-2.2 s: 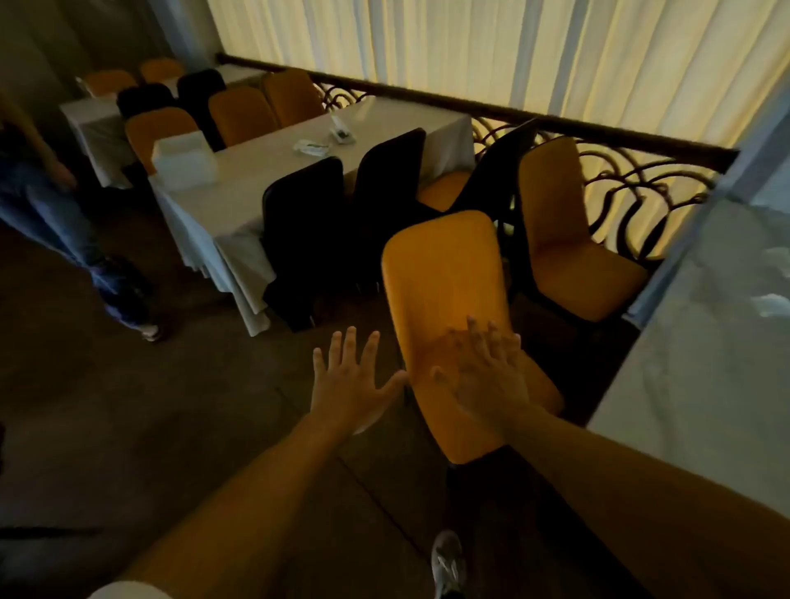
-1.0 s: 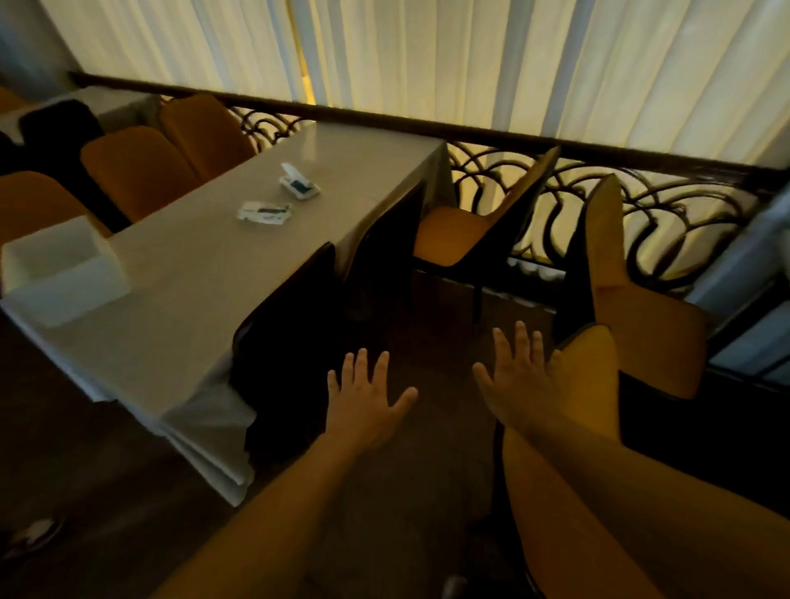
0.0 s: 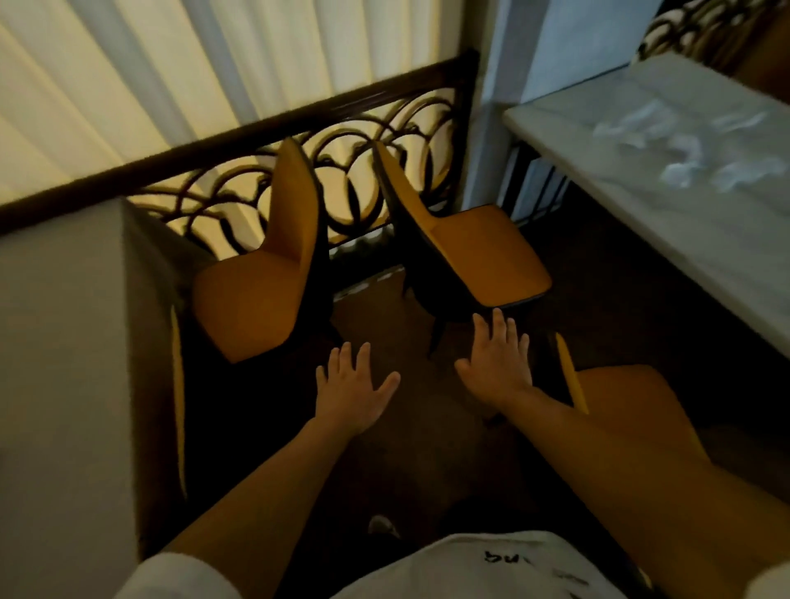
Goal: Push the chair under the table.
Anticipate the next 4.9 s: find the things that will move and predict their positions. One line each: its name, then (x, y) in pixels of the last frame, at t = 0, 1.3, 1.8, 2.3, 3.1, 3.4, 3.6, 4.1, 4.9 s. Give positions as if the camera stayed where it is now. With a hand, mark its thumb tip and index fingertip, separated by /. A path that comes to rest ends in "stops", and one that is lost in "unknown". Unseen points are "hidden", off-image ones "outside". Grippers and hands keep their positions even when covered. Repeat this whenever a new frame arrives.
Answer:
orange chair with black back: (459, 249) (450, 239) (448, 239) (460, 234) (488, 220) (492, 213) (496, 208) (506, 196) (520, 179)
left hand: (396, 370)/(362, 341) (373, 177)/(394, 157) (385, 171)/(405, 174) (397, 172)/(419, 172) (432, 169)/(451, 170) (438, 165)/(458, 165) (443, 163)/(462, 163) (456, 157)/(473, 157) (478, 147)/(495, 148)
right hand: (459, 356)/(481, 310) (386, 209)/(408, 188) (394, 211)/(410, 185) (413, 210)/(429, 184) (446, 200)/(466, 182) (452, 193)/(472, 177) (457, 190)/(478, 175) (473, 180)/(489, 166) (499, 169)/(516, 156)

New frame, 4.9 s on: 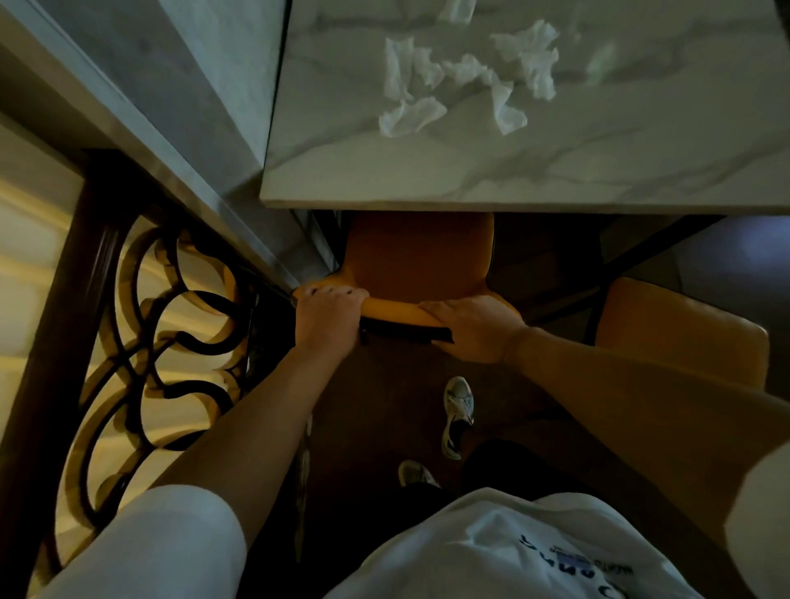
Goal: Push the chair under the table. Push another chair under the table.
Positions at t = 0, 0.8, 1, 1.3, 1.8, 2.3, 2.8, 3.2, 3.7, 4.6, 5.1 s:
orange chair with black back: (407, 278) (394, 243) (393, 240) (396, 231) (397, 228) (391, 234) (391, 233) (415, 231) stops
orange chair with black back: (683, 340) (683, 340) (683, 340) (683, 340) (683, 340) (683, 340) (683, 340) (683, 340) (683, 340) (731, 414) (724, 416)
left hand: (348, 317)/(367, 296) (349, 240)/(361, 222) (354, 225)/(361, 204) (360, 216)/(362, 198) (369, 219)/(365, 197) (371, 222)/(365, 206) (369, 218)/(366, 201) (401, 227)/(375, 179) (661, 354)/(643, 300) outside outside
right hand: (429, 334)/(419, 293) (420, 255)/(412, 220) (421, 236)/(413, 201) (426, 223)/(416, 192) (431, 221)/(420, 190) (430, 225)/(417, 197) (428, 222)/(424, 194) (472, 252)/(494, 193) (714, 364)/(762, 328) outside outside

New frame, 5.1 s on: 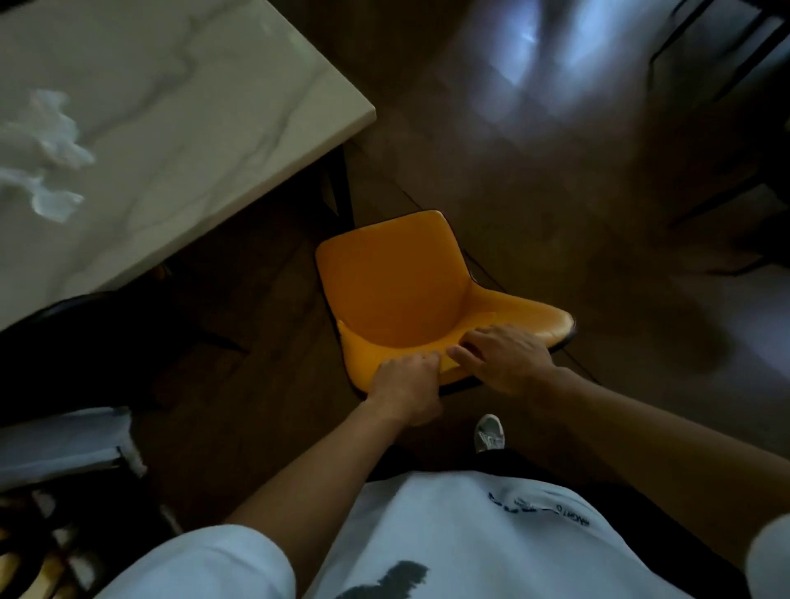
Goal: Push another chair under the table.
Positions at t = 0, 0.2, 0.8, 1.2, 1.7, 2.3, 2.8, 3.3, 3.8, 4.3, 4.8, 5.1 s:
orange chair with black back: (420, 309) (429, 314) (445, 314) (414, 325) (389, 328) (378, 329) (365, 310) (330, 284) (297, 259) (283, 239) (280, 221) (273, 214)
left hand: (432, 395)/(438, 355) (434, 394)/(442, 350) (435, 400)/(443, 360) (421, 413)/(416, 369) (408, 418)/(398, 376) (399, 411)/(383, 367) (379, 391)/(371, 349) (348, 354)/(341, 315) (320, 328)/(314, 290) (296, 302)/(294, 265) (276, 279)/(275, 243) (265, 266)/(261, 233)
right hand: (450, 348)/(465, 356) (467, 376)/(470, 353) (506, 369)/(492, 337) (480, 363)/(466, 336) (459, 350)/(435, 326) (451, 344)/(432, 328) (435, 326)/(418, 312) (406, 291)/(389, 281) (378, 268)/(353, 256) (354, 250)/(331, 233) (341, 228)/(317, 210) (327, 214)/(305, 198)

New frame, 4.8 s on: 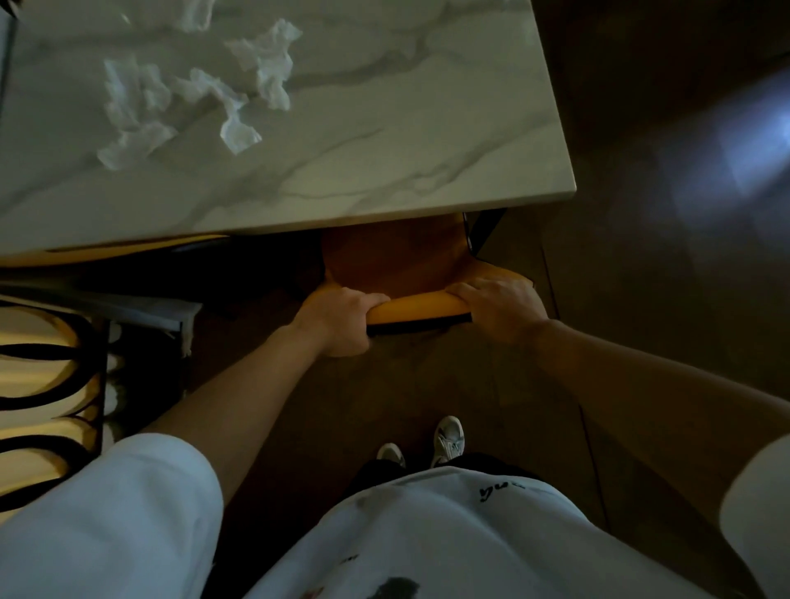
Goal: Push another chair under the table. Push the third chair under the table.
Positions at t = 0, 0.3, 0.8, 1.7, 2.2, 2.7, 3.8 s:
orange chair with black back: (410, 278) (407, 266) (400, 230) (396, 220) (414, 241) (416, 232) hidden
left hand: (371, 333)/(392, 293) (370, 314)/(385, 275) (358, 255)/(372, 222) (354, 245)/(372, 214) (375, 260)/(362, 216) (561, 209)/(548, 167) (644, 47)/(616, 51)
right hand: (463, 316)/(452, 284) (459, 294)/(447, 265) (441, 240)/(434, 210) (436, 237)/(436, 206) (446, 260)/(453, 205) (590, 211)/(606, 168) (679, 35)/(667, 35)

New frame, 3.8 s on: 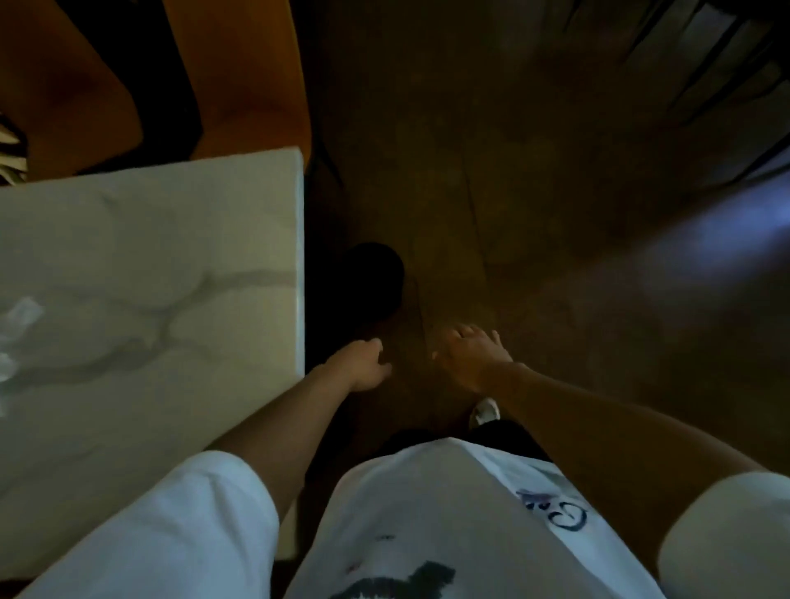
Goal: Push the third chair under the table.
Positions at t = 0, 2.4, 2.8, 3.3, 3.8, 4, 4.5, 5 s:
orange chair with black back: (247, 93) (241, 77) (240, 88) (241, 96) (233, 96) (232, 98) (226, 113) (222, 127)
left hand: (393, 365)/(381, 346) outside outside outside outside outside outside outside
right hand: (435, 352)/(441, 329) outside outside outside outside outside outside outside

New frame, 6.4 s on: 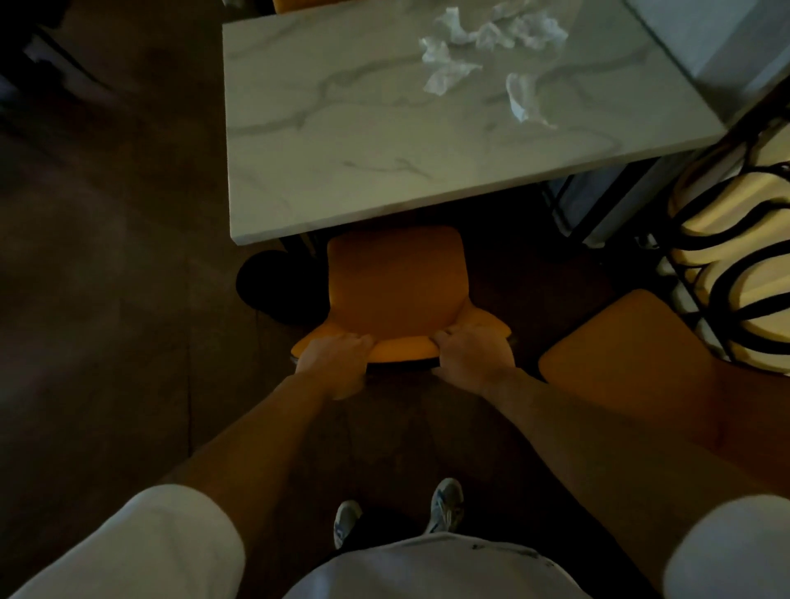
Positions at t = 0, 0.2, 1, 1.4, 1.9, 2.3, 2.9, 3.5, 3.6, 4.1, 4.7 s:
orange chair with black back: (400, 300) (402, 289) (400, 251) (398, 244) (412, 236) (417, 228) (410, 223) (403, 221) (399, 220) (383, 214) (382, 212)
left hand: (362, 367)/(372, 344) (370, 356)/(379, 331) (377, 301)/(384, 278) (379, 297)/(385, 273) (384, 285)/(391, 257) (385, 270)/(390, 243) (382, 249)/(386, 225) (372, 241)/(378, 218) (369, 241)/(375, 217) (350, 233)/(359, 210) (354, 232)/(358, 211)
right hand: (430, 364)/(442, 352) (434, 351)/(442, 334) (436, 296)/(437, 272) (439, 288)/(438, 263) (440, 270)/(444, 255) (442, 254)/(449, 243) (436, 236)/(443, 223) (427, 228)/(431, 212) (424, 226)/(429, 210) (408, 218)/(415, 206) (406, 220)/(412, 203)

